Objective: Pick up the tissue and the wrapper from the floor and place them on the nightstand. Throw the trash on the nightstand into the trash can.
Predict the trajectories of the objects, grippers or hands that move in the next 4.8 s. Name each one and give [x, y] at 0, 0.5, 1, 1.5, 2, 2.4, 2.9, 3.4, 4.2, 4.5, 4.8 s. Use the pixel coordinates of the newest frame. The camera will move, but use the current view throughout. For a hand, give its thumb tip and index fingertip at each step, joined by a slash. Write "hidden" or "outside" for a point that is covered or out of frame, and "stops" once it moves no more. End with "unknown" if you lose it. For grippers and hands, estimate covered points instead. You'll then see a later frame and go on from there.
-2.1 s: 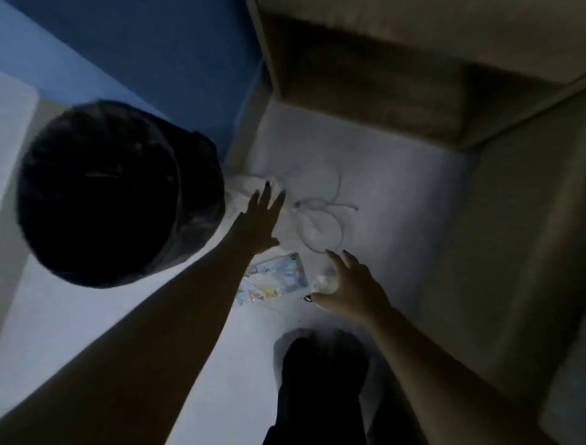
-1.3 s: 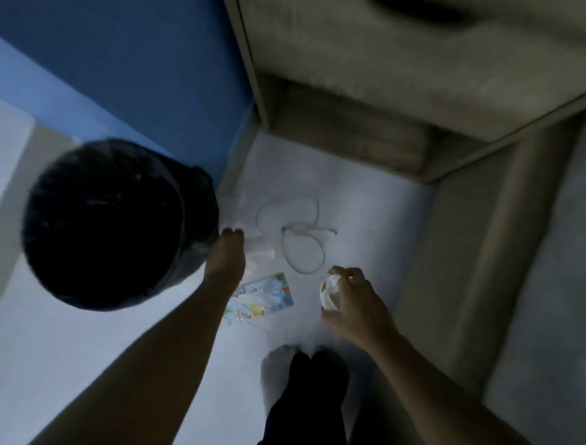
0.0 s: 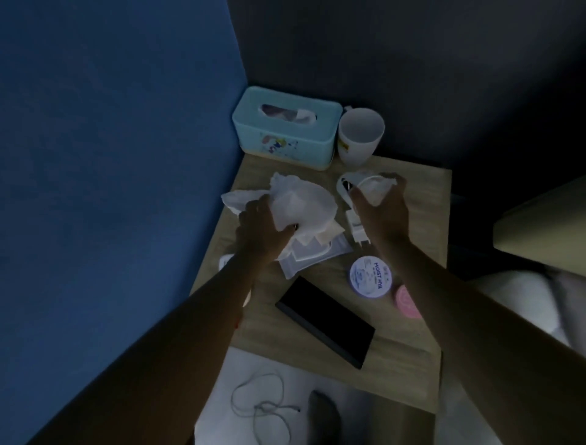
white paper cup: [368, 189] [344, 190] stops
colorful plastic wrapper: outside outside outside outside outside outside [246, 354] [306, 294] [302, 280] [306, 286] [321, 290]
white charging cable: [266, 406] [266, 406] [266, 406] [266, 406] [269, 421] outside [345, 326] [373, 263] [409, 231] [424, 236] [394, 284]
left hand: [301, 223]/[271, 200] [265, 263]/[235, 227] outside/[224, 444] outside outside outside [255, 317]/[229, 286] [286, 256]/[257, 259] [222, 263]/[228, 273] [239, 297]/[247, 308] [333, 379]/[333, 375]
right hand: [349, 187]/[383, 176] [333, 244]/[371, 203] outside/[267, 410] [273, 440]/[270, 404] [275, 432]/[275, 413] outside [364, 332]/[370, 298] [378, 260]/[389, 247] [329, 232]/[335, 231] [349, 242]/[349, 240] [410, 291]/[413, 289]

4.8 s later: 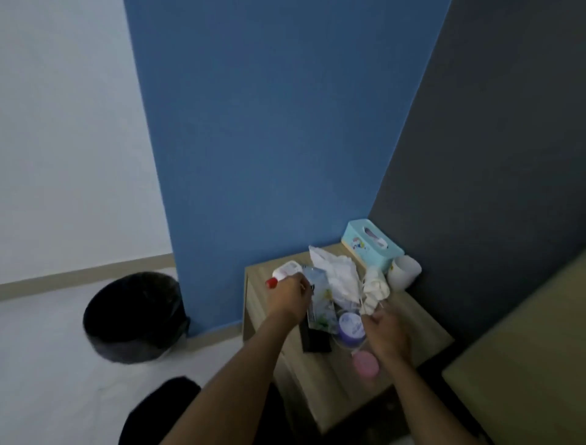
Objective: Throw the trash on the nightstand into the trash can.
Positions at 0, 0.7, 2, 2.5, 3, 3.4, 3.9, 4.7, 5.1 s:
crumpled white tissue: [339, 275] [339, 275] [336, 231] [218, 299] [128, 318] [130, 319] [146, 331] stops
white paper cup: [375, 286] [375, 286] [362, 242] [244, 292] [155, 299] [149, 305] hidden hidden hidden
white charging cable: [361, 328] [375, 324] stops
left hand: [309, 285]/[308, 292] [339, 297]/[320, 261] [322, 220]/[332, 217] [197, 287]/[205, 285] [97, 305]/[106, 302] [113, 310]/[116, 315] [124, 311]/[113, 308] [284, 294]/[277, 293] [317, 304]/[300, 304]
right hand: [365, 319]/[368, 327] [370, 310]/[385, 307] [351, 250]/[370, 236] [231, 304]/[249, 286] [143, 307]/[160, 292] [138, 311]/[153, 295] [140, 316]/[152, 303] [332, 302]/[339, 298] [381, 337]/[390, 330]

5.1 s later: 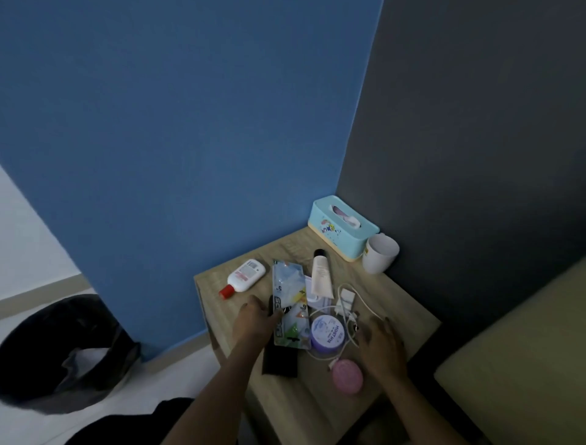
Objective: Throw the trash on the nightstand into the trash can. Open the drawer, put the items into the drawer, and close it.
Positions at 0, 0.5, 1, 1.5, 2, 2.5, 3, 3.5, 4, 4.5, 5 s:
colorful plastic wrapper: [290, 305] [293, 304] [217, 302] [90, 346] outside [21, 357] [62, 360] stops
left hand: [283, 308]/[263, 309] [285, 306]/[273, 306] [193, 300]/[194, 308] [49, 356]/[46, 370] outside [4, 357]/outside [53, 365]/[26, 374] [31, 366]/[36, 366] [28, 374]/[31, 375] [82, 380]/[92, 377] [206, 367]/[205, 360]
right hand: [361, 330]/[370, 319] [358, 336]/[372, 318] [325, 309]/[338, 298] [229, 309]/[239, 303] [78, 377]/[93, 351] [96, 372]/[86, 357] [122, 368]/[112, 374] [121, 371]/[106, 370] [138, 380]/[127, 379] [245, 377]/[244, 373] [295, 397]/[298, 369]

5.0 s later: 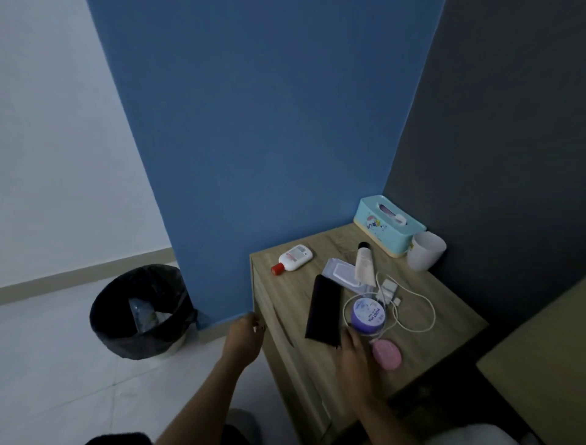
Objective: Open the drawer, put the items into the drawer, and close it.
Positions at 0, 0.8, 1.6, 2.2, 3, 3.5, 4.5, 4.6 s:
wooden nightstand drawer: [286, 347] [284, 352] [262, 359] [251, 374] stops
long black wallet: [324, 310] [324, 310] [324, 310] [324, 310] [326, 302] [233, 318] [213, 331] [212, 330]
left hand: [261, 325]/[260, 321] [287, 319]/[269, 301] [244, 340]/[215, 297] [218, 357]/[188, 308] [194, 320]/[194, 331] [194, 321]/[201, 328] stops
right hand: [337, 368]/[340, 344] [341, 346]/[344, 332] [341, 347]/[345, 330] [340, 349]/[342, 330] [313, 320]/[336, 296] [228, 337]/[238, 306] [209, 343]/[218, 324] [210, 341]/[219, 321]

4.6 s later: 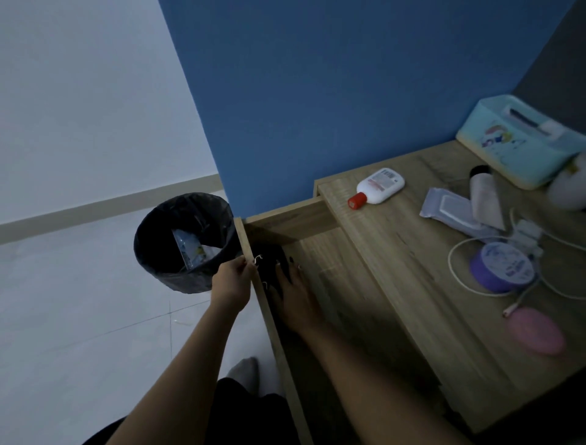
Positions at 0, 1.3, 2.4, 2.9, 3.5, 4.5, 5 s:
long black wallet: [272, 271] [282, 281] stops
pack of wet wipes: [458, 213] [445, 206] [300, 249] [302, 252] [311, 265] stops
round purple jar: [503, 267] [503, 267] [503, 267] [503, 267] [503, 267] [477, 241] [304, 303]
right hand: [272, 284]/[280, 261] [431, 229]/[449, 198] [289, 253]/[313, 232] [295, 258]/[309, 245] [335, 233]/[330, 236] [461, 249]/[482, 224] [295, 319]/[304, 286]

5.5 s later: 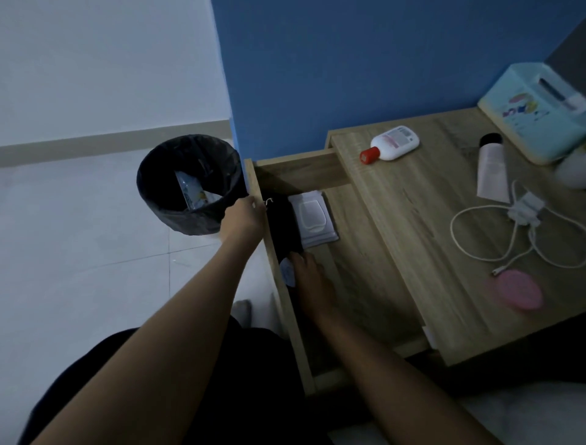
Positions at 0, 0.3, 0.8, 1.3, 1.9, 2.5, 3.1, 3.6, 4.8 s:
wooden nightstand drawer: [337, 271] [337, 271] [337, 271] [337, 271] [337, 271] [337, 271] [337, 271] [337, 271] [368, 252]
round pink container: [518, 290] [518, 290] [518, 290] [501, 284] [325, 245] [314, 256] [325, 258] [325, 258] hidden
left hand: [257, 205]/[258, 210] [269, 201]/[256, 172] [276, 198]/[259, 173] [277, 198]/[259, 174] [277, 199]/[261, 173] [276, 200]/[260, 175] [272, 202]/[258, 175] [279, 199]/[261, 169] [365, 167]/[340, 163]
right hand: [293, 280]/[289, 255] [295, 277]/[292, 251] [450, 250]/[456, 234] [490, 288]/[528, 264] [311, 250]/[327, 221] [312, 259]/[313, 247] [327, 238]/[327, 224] [395, 213]/[398, 198] [402, 211]/[401, 194]

